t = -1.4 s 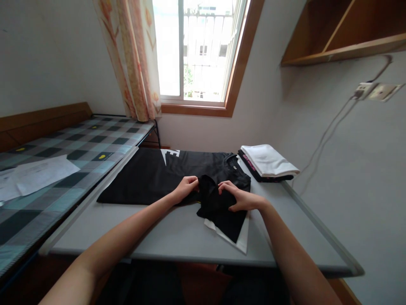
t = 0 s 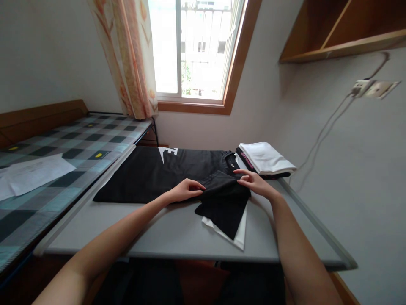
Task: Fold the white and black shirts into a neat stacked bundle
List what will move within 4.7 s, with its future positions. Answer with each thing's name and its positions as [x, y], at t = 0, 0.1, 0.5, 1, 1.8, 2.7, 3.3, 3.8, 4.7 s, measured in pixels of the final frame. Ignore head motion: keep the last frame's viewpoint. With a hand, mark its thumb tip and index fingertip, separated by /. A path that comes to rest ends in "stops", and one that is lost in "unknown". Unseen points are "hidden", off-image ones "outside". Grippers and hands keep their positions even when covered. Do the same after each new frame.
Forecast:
black Nike T-shirt: [179, 175] [179, 176] [179, 175] [179, 175] [180, 177] [181, 177] [180, 179] [180, 178] [179, 167]
left hand: [203, 193]/[206, 189] [203, 189]/[205, 184] [198, 187]/[198, 187] [201, 194]/[206, 186] [182, 177]/[182, 169] [173, 172]/[170, 163] [154, 181]/[155, 174] [107, 212]/[119, 198] [126, 165]/[129, 166]
right hand: [237, 182]/[233, 174] [236, 182]/[232, 174] [232, 184]/[230, 178] [232, 183]/[232, 179] [228, 200]/[229, 194] [238, 198]/[227, 187] [247, 200]/[238, 192] [246, 189]/[242, 189] [234, 165]/[234, 165]

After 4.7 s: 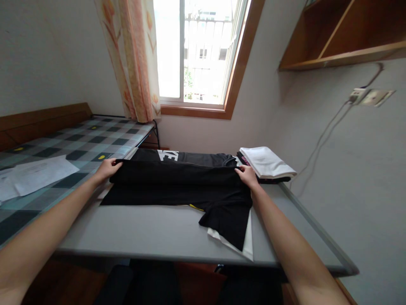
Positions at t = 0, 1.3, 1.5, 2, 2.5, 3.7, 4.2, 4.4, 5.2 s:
black Nike T-shirt: [181, 170] [181, 169] [182, 171] [179, 180] stops
left hand: [130, 167]/[132, 168] [172, 180]/[173, 170] [170, 186]/[172, 173] [165, 203]/[169, 188] [175, 183]/[176, 176] [158, 175]/[154, 178] [161, 175]/[160, 174] [165, 179]/[164, 173] [165, 180]/[166, 175]
right hand: [235, 169]/[235, 169] [213, 179]/[212, 171] [212, 182]/[211, 173] [215, 200]/[213, 187] [226, 180]/[230, 185] [239, 187]/[242, 189] stops

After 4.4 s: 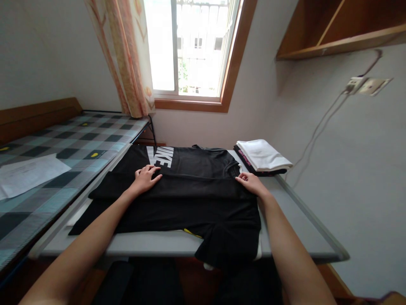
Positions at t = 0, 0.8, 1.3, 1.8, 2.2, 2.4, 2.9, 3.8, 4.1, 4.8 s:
right hand: [236, 178]/[239, 182] [236, 178]/[239, 182] [235, 178]/[239, 182] [236, 178]/[239, 182] [236, 178]/[239, 182] [236, 178]/[239, 182] [236, 178]/[239, 182] [235, 178]/[238, 182] [237, 176]/[239, 179] [215, 180]/[216, 172]

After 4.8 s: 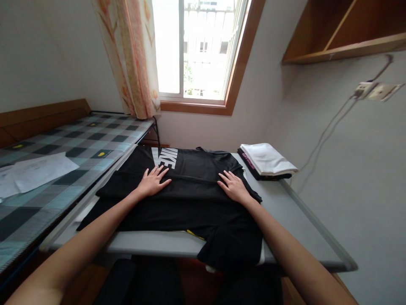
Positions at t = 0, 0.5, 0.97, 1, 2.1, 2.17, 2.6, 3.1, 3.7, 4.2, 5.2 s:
black Nike T-shirt: [182, 175] [182, 181] stops
left hand: [170, 180]/[168, 169] [169, 186]/[168, 173] [179, 177]/[177, 172] stops
right hand: [218, 182]/[219, 174] [220, 188]/[221, 179] [223, 169]/[223, 173] [223, 166]/[224, 170] [225, 150]/[225, 148] [225, 150]/[225, 148] [223, 145]/[226, 143] [225, 151]/[226, 149] [226, 168]/[220, 166] [229, 165]/[232, 159] [204, 166]/[207, 161]

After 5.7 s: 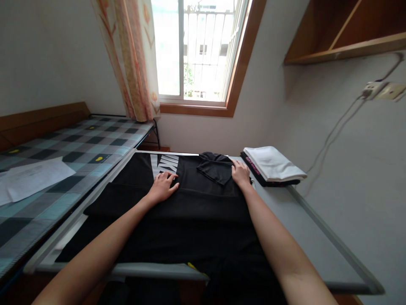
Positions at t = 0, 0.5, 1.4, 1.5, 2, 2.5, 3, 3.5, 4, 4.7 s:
left hand: [178, 184]/[177, 177] [174, 179]/[175, 176] [161, 158]/[161, 155] [160, 157]/[160, 155] [148, 158]/[150, 158] [138, 162]/[141, 160] [116, 190]/[122, 188] [109, 198]/[118, 195] [151, 197]/[160, 193] [193, 199]/[195, 197]
right hand: [233, 166]/[232, 161] [232, 168]/[232, 160] [233, 166]/[231, 164] [233, 166]/[232, 164] [234, 165]/[232, 165] [235, 165]/[233, 166] [246, 188]/[241, 184] [252, 191]/[246, 188] [251, 194]/[247, 187] [254, 194]/[248, 194]

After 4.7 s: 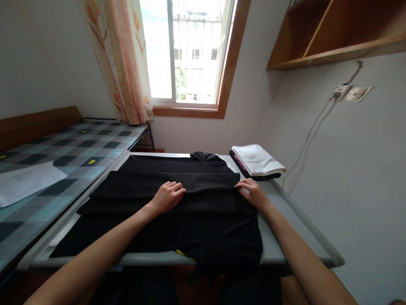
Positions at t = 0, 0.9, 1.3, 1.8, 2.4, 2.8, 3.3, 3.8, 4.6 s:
left hand: [183, 194]/[185, 192] [97, 198]/[106, 195] [144, 196]/[145, 190] [187, 194]/[190, 182] [174, 181]/[172, 172] [181, 185]/[182, 174] [187, 192]/[188, 181] unknown
right hand: [239, 187]/[234, 188] [238, 189]/[235, 190] [234, 175]/[230, 176] [193, 184]/[194, 176] [215, 174]/[220, 169] [215, 173]/[218, 167] [207, 180]/[210, 173] stops

